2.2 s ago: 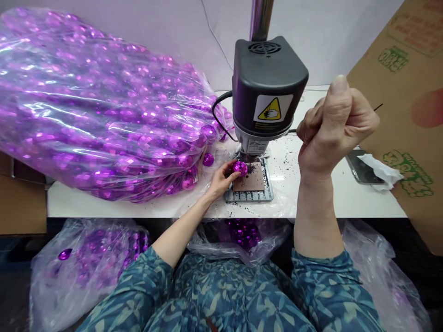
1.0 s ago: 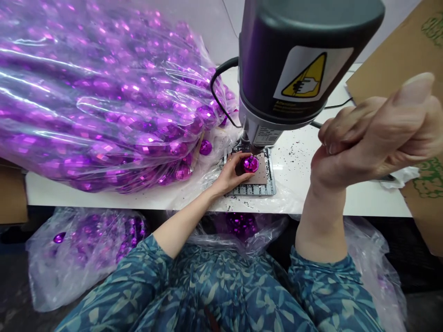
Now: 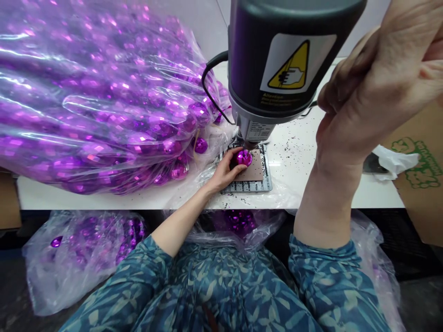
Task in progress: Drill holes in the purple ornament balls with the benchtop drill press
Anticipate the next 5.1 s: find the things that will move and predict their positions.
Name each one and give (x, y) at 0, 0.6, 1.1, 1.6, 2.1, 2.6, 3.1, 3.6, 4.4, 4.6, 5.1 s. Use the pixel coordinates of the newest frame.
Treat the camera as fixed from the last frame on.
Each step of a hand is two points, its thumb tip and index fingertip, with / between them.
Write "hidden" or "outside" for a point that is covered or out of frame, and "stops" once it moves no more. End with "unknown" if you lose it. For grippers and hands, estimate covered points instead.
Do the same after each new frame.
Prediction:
drill press feed lever: (315, 104) (308, 119) (303, 125) (304, 125) (318, 101) (315, 106) (316, 107) (317, 110) (315, 110) (313, 112) (306, 121)
purple ornament ball: (244, 159) (247, 162) (246, 161) (247, 162) (240, 216) hidden hidden hidden hidden hidden hidden
purple ornament ball: (201, 146) (201, 146) (201, 146) (201, 146) (201, 146) (212, 143) (224, 159) (239, 159) (247, 162) stops
left hand: (247, 166)/(244, 149) (250, 171)/(245, 153) (251, 171)/(245, 153) (252, 170)/(246, 153) (246, 224)/(245, 202) (216, 150)/(214, 135) (224, 150)/(228, 151) (241, 153)/(235, 150) (251, 169)/(246, 153) stops

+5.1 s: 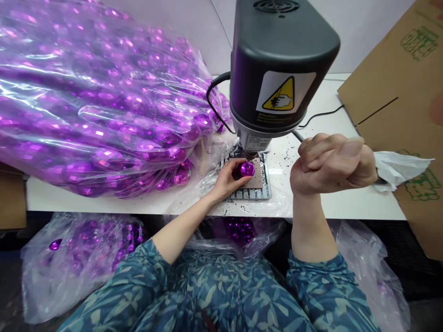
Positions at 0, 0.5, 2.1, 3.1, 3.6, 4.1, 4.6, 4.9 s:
drill press feed lever: (298, 136) (297, 139) (308, 120) (313, 127) (312, 127) (302, 135) (299, 141) (308, 126)
purple ornament ball: hidden hidden hidden (248, 169) (251, 171) (251, 170) (251, 172) (246, 186)
left hand: (251, 177)/(246, 162) (251, 177)/(246, 162) (224, 133)/(227, 131) (246, 170)/(241, 158) (249, 178)/(245, 161) (249, 178)/(245, 163) (250, 177)/(245, 162) (247, 191)/(241, 177)
right hand: (346, 144)/(321, 167) (320, 161)/(314, 176) (389, 62)/(326, 130) (394, 69)/(334, 134) (382, 80)/(331, 142) (343, 139)/(319, 168) (322, 152)/(312, 177) (379, 42)/(332, 119)

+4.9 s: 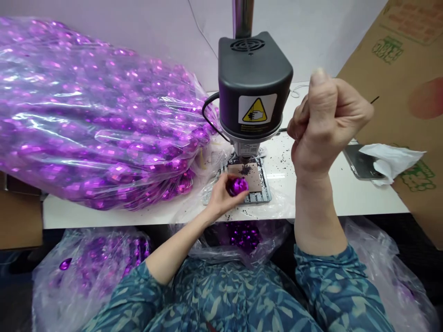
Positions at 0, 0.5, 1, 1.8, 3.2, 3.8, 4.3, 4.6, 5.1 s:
drill press feed lever: (284, 130) (283, 128) (283, 127) (284, 129) (282, 132) (281, 137) (280, 142) (281, 144) (283, 128)
purple ornament ball: (239, 186) (232, 246) hidden hidden hidden hidden hidden hidden hidden
purple ornament ball: hidden hidden hidden (226, 170) (243, 174) (245, 174) (245, 175) (245, 175) (237, 205)
left hand: (247, 195)/(240, 181) (213, 160)/(215, 158) unknown
right hand: (319, 67)/(303, 123) (328, 70)/(304, 124) (330, 76)/(304, 130) (325, 87)/(304, 137) (326, 87)/(306, 138) (320, 119)/(303, 155) (306, 149)/(300, 170) (297, 159)/(298, 176) (321, 60)/(305, 114)

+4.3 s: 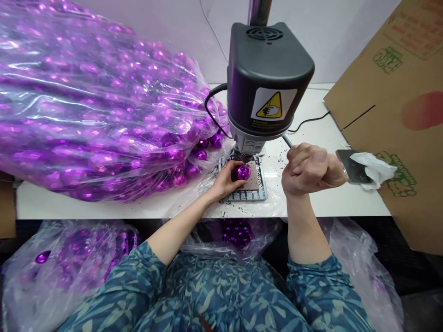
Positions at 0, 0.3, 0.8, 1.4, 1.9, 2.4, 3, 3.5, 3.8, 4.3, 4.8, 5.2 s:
drill press feed lever: (287, 142) (287, 144) (293, 128) (293, 128) (294, 129) (293, 129) (293, 131) (293, 132) (293, 130) (289, 137) (287, 142) (292, 131)
purple ornament ball: (243, 172) (243, 172) (235, 202) hidden hidden hidden hidden hidden hidden hidden hidden hidden
purple ornament ball: hidden hidden hidden hidden (212, 154) (228, 165) (237, 166) (243, 171) stops
left hand: (246, 182)/(243, 166) (246, 182)/(242, 166) (244, 211)/(236, 194) (209, 153)/(206, 151) (214, 160)/(216, 149) (223, 158)/(223, 159) (240, 170)/(234, 159) (245, 180)/(241, 163) stops
right hand: (315, 151)/(304, 172) (304, 161)/(300, 177) (345, 59)/(317, 115) (351, 64)/(309, 120) (351, 68)/(313, 123) (351, 75)/(315, 127) (351, 81)/(314, 129) (352, 83)/(316, 131) (351, 87)/(316, 136) (333, 129)/(313, 164) (313, 155)/(308, 174) (339, 94)/(311, 141)

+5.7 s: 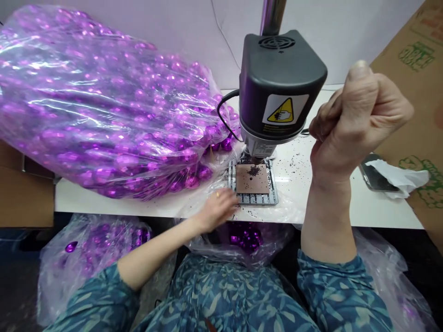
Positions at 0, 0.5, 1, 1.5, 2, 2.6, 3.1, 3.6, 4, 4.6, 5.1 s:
drill press feed lever: (306, 131) (307, 130) (306, 133) (306, 134) (306, 135) (305, 135) (300, 144) (297, 149) (308, 130) stops
purple ornament ball: hidden (228, 146) (232, 172) (242, 168) (249, 171) (253, 175) (253, 175) (253, 177) (247, 204) hidden hidden
left hand: (237, 210)/(241, 200) (233, 153)/(233, 144) (224, 164)/(234, 163) (242, 169)/(233, 165) (253, 175)/(243, 168) (256, 184)/(251, 168) (256, 184)/(251, 168) (257, 184)/(251, 169) (255, 216)/(248, 200) unknown
right hand: (362, 63)/(326, 118) (365, 65)/(326, 122) (369, 70)/(326, 125) (369, 74)/(331, 128) (367, 78)/(330, 131) (365, 92)/(329, 141) (336, 150)/(319, 174) (324, 164)/(316, 181) (374, 51)/(332, 109) (367, 61)/(327, 116) (368, 63)/(325, 121)

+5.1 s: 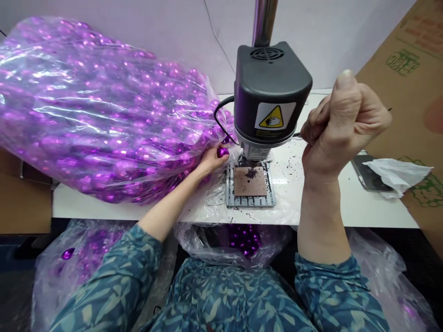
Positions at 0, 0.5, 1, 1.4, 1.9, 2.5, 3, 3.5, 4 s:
drill press feed lever: (298, 135) (296, 137) (296, 138) (297, 138) (293, 145) (292, 150) (295, 139) stops
purple ornament ball: (223, 152) (231, 172) (244, 174) (250, 178) (250, 178) (251, 178) (248, 180) hidden hidden
left hand: (227, 155)/(224, 149) (229, 168)/(229, 163) (247, 181)/(241, 167) (253, 187)/(248, 170) (254, 187)/(249, 170) (254, 187)/(248, 170) (253, 189)/(246, 174) (216, 185)/(222, 178) (211, 182)/(214, 172)
right hand: (348, 73)/(313, 125) (349, 77)/(316, 125) (351, 81)/(319, 128) (349, 86)/(319, 130) (335, 132)/(317, 165) (318, 165)/(309, 179) (348, 88)/(318, 137) (350, 82)/(313, 131) (350, 89)/(316, 138)

